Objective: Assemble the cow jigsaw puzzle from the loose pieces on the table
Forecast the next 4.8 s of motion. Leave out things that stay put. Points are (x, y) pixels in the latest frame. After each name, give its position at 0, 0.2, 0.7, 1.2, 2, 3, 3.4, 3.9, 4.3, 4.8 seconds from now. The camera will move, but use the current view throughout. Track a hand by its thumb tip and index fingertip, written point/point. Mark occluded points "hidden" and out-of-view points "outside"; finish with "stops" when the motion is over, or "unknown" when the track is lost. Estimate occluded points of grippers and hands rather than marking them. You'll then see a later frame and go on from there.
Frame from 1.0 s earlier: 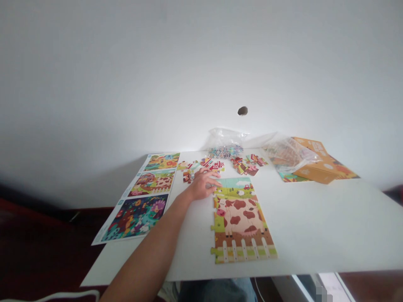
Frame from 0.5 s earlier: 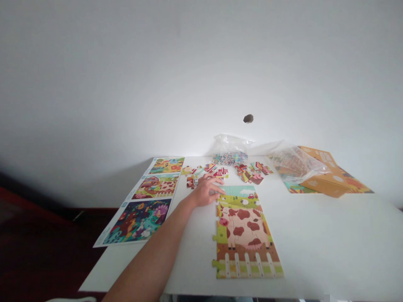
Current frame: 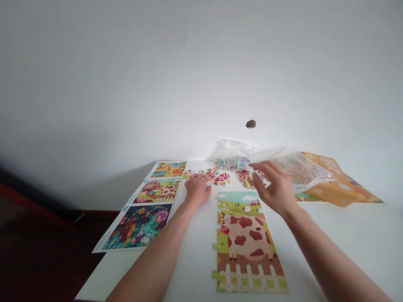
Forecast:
sky-blue puzzle piece with red roof stripe: hidden hidden hidden hidden hidden hidden hidden (205, 180) (205, 179) (213, 185)
red and brown puzzle piece: hidden hidden (246, 174) (246, 180) (228, 184) (224, 179) stops
left hand: (209, 186)/(213, 181) (211, 187)/(214, 183) (215, 189)/(219, 185) (215, 189)/(219, 183) (223, 189)/(225, 181) (215, 189)/(219, 180) (209, 185)/(207, 177) (205, 184)/(203, 175) (204, 183)/(201, 175) (215, 187)/(220, 178)
right hand: (249, 177)/(249, 167) (248, 188)/(248, 179) (251, 183)/(250, 178) (248, 185)/(253, 180) (236, 189)/(235, 179) (246, 184)/(245, 179) stops

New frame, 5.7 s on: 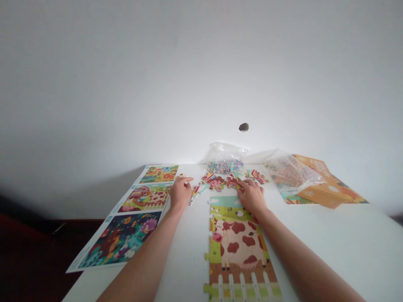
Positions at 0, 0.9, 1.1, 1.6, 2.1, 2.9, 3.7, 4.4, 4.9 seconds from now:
red and brown puzzle piece: (216, 185) (216, 185) (217, 185) (207, 185) hidden hidden hidden hidden hidden
left hand: (188, 184)/(194, 180) (209, 194)/(213, 190) (213, 195)/(216, 187) (207, 190)/(208, 189) (202, 188)/(206, 186) (214, 206)/(217, 198) unknown
right hand: (240, 190)/(238, 182) (244, 188)/(239, 185) (237, 191)/(233, 186) (242, 189)/(237, 185) (244, 188)/(241, 183) (230, 205)/(228, 197) (232, 205)/(229, 198) (241, 190)/(238, 186) (244, 188)/(246, 180)

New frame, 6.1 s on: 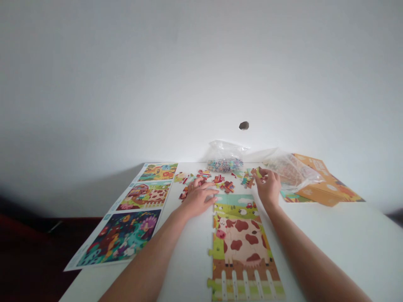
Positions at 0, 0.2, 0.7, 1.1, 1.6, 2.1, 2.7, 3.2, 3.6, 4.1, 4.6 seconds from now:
sky-blue puzzle piece with red corner: (247, 180) (247, 180) (247, 180) (247, 180) (247, 180) (247, 180) (247, 180) (247, 180) (245, 179) (227, 184) (224, 185)
green and brown puzzle piece: (257, 173) (246, 178) (238, 181) (235, 182) (235, 183) (235, 183) (235, 183) (235, 183) (235, 183) hidden hidden
left hand: (216, 198)/(219, 194) (217, 198)/(219, 194) (216, 198)/(219, 194) (216, 198)/(219, 194) (213, 197)/(219, 196) (216, 204)/(222, 199) (212, 199)/(226, 197) (222, 206)/(230, 201) (220, 202)/(224, 194) (219, 197)/(218, 173) (216, 189)/(216, 180)
right hand: (257, 175)/(260, 172) (245, 180)/(249, 175) (246, 186)/(247, 182) (238, 188)/(235, 180) (243, 186)/(238, 181) (241, 185)/(238, 179) (243, 183)/(242, 182) (242, 184)/(243, 183) (246, 183)/(249, 174) (232, 191)/(230, 180) (231, 193)/(227, 180)

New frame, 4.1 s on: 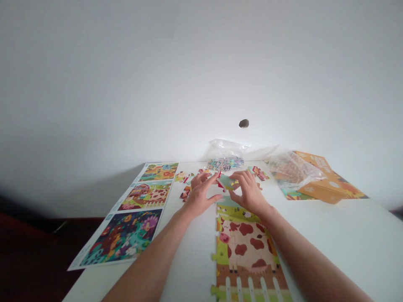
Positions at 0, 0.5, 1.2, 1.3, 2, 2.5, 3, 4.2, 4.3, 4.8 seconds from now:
sky-blue puzzle piece with red corner: (227, 183) (224, 184) (222, 181) (222, 181) (220, 185) (214, 189) (210, 202) stops
left hand: (220, 195)/(218, 172) (217, 188)/(216, 179) (215, 186)/(214, 179) (215, 187)/(214, 179) (215, 190)/(219, 183) (209, 192)/(213, 188) (208, 204)/(210, 200) (209, 206)/(215, 204) (208, 205)/(215, 203) (209, 196)/(214, 196)
right hand: (232, 189)/(230, 179) (231, 192)/(227, 178) (232, 188)/(230, 173) (232, 188)/(230, 173) (230, 192)/(227, 177) (229, 203)/(229, 196) stops

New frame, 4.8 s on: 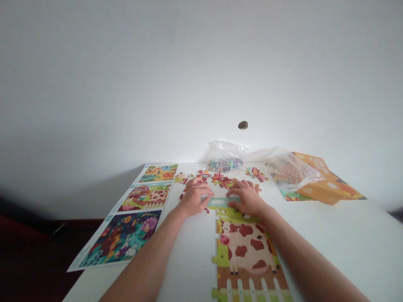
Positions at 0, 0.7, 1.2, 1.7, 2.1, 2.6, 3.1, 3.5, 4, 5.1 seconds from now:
assembled cow puzzle section: (246, 247) (246, 247) (246, 247) (247, 246) (249, 246) (254, 246) stops
sky-blue puzzle piece with red roof stripe: hidden hidden hidden hidden hidden hidden hidden hidden (189, 179) (221, 189)
left hand: (208, 197)/(214, 197) (187, 186)/(185, 186) (191, 184)/(192, 180) (202, 186)/(205, 184) (215, 205)/(217, 205) (217, 208)/(218, 207) (188, 189)/(190, 183) (201, 187)/(203, 182) (192, 183)/(187, 176) (217, 191)/(216, 188)
right hand: (229, 204)/(228, 197) (228, 203)/(228, 197) (229, 204)/(228, 197) (231, 204)/(230, 197) (230, 229)/(222, 206) (233, 230)/(222, 206) (231, 218)/(225, 205) (229, 208)/(224, 196) (228, 203)/(228, 191) (226, 196)/(228, 197)

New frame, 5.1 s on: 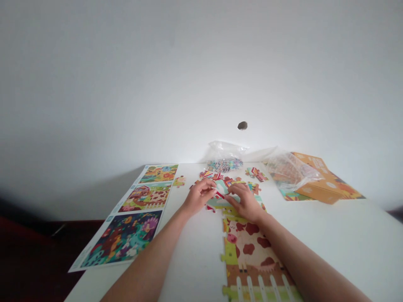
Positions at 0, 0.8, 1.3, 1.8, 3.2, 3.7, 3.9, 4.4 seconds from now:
sky-blue puzzle piece with red roof stripe: (221, 189) (206, 176) (204, 175) (205, 175) (205, 197) (203, 204) (203, 204) (204, 193)
left hand: (217, 191)/(216, 188) (208, 182)/(202, 171) (207, 182)/(199, 170) (206, 182)/(200, 171) (201, 204)/(199, 190) (201, 210)/(198, 196) (200, 212)/(198, 198) (202, 199)/(199, 188)
right hand: (226, 196)/(228, 197) (226, 215)/(225, 198) (231, 215)/(228, 198) (231, 215)/(228, 198) (229, 210)/(228, 198) stops

